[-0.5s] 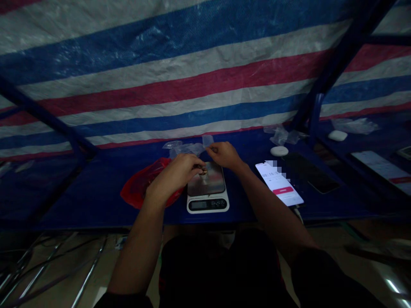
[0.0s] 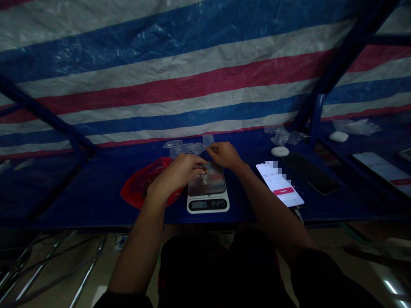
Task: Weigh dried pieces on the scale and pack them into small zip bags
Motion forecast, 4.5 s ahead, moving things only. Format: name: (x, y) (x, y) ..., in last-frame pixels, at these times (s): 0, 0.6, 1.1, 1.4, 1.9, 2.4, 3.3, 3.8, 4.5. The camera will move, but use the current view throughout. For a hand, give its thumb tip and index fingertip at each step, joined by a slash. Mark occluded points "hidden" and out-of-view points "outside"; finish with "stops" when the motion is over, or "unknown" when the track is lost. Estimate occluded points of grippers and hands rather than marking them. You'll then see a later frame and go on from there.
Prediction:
left hand: (203, 170)/(212, 167) (202, 166)/(211, 165) (165, 190)/(166, 188) (165, 186)/(166, 187) (193, 169)/(197, 168) (200, 168)/(206, 169) (200, 170)/(207, 167) (201, 170)/(209, 167) (205, 170)/(211, 166)
right hand: (207, 148)/(209, 155) (206, 148)/(209, 155) (206, 149)/(210, 156) (206, 149)/(209, 156) (206, 149)/(210, 156) (206, 148)/(209, 156) (206, 148)/(209, 155) (206, 148)/(209, 155) (209, 158)/(211, 161)

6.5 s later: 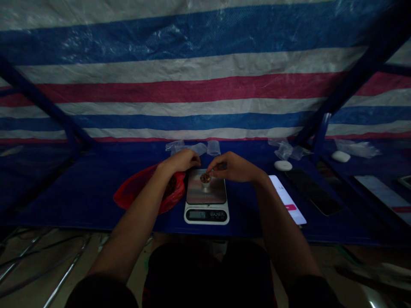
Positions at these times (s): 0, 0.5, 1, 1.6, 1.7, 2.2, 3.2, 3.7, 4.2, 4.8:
left hand: (198, 164)/(201, 167) (199, 172)/(202, 174) (201, 175)/(207, 177) (195, 163)/(200, 163) (193, 160)/(197, 161) (166, 187)/(167, 188) (197, 172)/(201, 175) (204, 171)/(210, 174) (209, 172)/(213, 170) (207, 157)/(203, 142)
right hand: (209, 176)/(205, 177) (213, 174)/(210, 176) (211, 176)/(208, 177) (215, 159)/(213, 162) (214, 158)/(213, 163) (211, 156)/(217, 165) (211, 157)/(215, 165) (212, 156)/(216, 164) (211, 156)/(215, 164) (223, 143)/(222, 151)

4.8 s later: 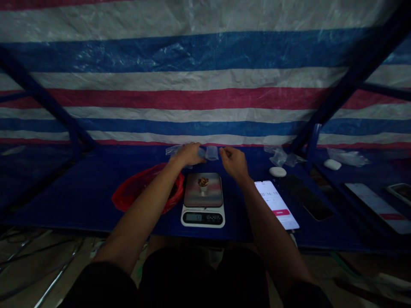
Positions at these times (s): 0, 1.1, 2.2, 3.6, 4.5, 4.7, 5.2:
small clear plastic cup: (203, 186) (203, 186) (202, 175) (203, 184) (198, 191) stops
small clear zip bag: (201, 153) (185, 159) (189, 178) (183, 157) (185, 157) (183, 158) (176, 161)
portion of brown dried pieces: (203, 181) (203, 181) (197, 175) hidden hidden hidden hidden
left hand: (205, 161)/(203, 147) (185, 151)/(189, 151) (200, 187)/(196, 161) (192, 158)/(184, 142) (194, 164)/(187, 146) (192, 165)/(191, 149) (182, 165)/(180, 152)
right hand: (221, 149)/(219, 156) (211, 185)/(205, 174) (200, 184)/(194, 174) (205, 192)/(201, 179) (182, 146)/(181, 151) (170, 168)/(170, 175) (170, 181)/(171, 184)

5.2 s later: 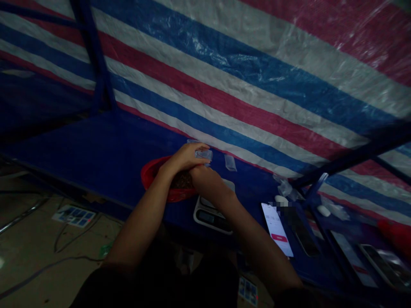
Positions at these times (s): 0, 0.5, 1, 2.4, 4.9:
left hand: (209, 162)/(210, 150) (209, 162)/(208, 147) (210, 163)/(210, 151) (216, 169)/(215, 153) (170, 187)/(176, 182)
right hand: (197, 174)/(192, 177) (185, 182)/(177, 174) (190, 179)/(184, 180) (224, 187)/(219, 190) (182, 185)/(179, 182)

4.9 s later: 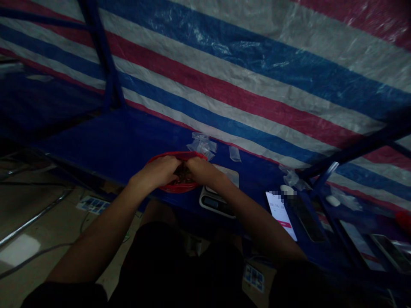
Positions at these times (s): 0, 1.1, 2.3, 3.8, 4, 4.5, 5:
left hand: (177, 176)/(182, 171) (193, 172)/(195, 174) (229, 171)/(232, 176) (194, 177)/(199, 178) (193, 176)/(195, 178) (194, 173)/(196, 175) (229, 172)/(234, 178)
right hand: (188, 173)/(185, 171) (232, 172)/(227, 176) (236, 168)/(231, 165) (239, 155)/(236, 157) (239, 154)/(237, 158) stops

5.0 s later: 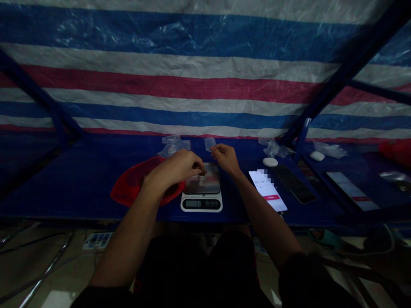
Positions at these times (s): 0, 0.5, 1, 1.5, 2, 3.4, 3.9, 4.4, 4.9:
left hand: (199, 169)/(207, 173) (205, 170)/(211, 168) (207, 167)/(211, 167) (165, 190)/(168, 187) (168, 187)/(170, 188) (205, 169)/(210, 172) (204, 171)/(210, 170) (203, 170)/(208, 171) (198, 167)/(204, 166)
right hand: (211, 147)/(211, 152) (211, 147)/(211, 152) (211, 147)/(211, 152) (211, 147)/(211, 149) (211, 149)/(210, 151) (208, 149)/(208, 152) (208, 149)/(207, 152) (214, 165)/(213, 166) (205, 170)/(202, 169)

